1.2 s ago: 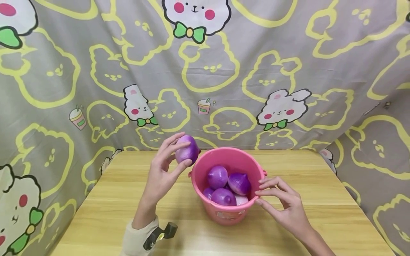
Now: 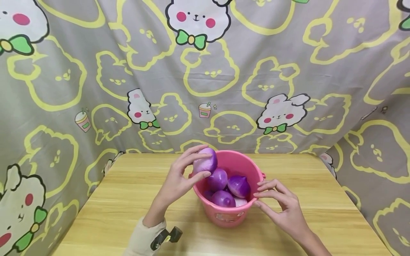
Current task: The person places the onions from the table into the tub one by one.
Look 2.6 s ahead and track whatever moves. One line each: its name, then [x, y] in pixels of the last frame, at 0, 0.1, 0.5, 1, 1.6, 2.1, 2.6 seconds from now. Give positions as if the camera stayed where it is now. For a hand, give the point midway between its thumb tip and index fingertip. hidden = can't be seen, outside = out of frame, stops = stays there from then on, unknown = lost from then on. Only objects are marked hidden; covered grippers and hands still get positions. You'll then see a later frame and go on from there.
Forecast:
purple onion: [205, 161] [206, 162] [211, 164] [217, 168] [221, 182] [210, 184] [210, 184]
left hand: [211, 166] [212, 167] [218, 169] [224, 174] [227, 178] [209, 171] unknown

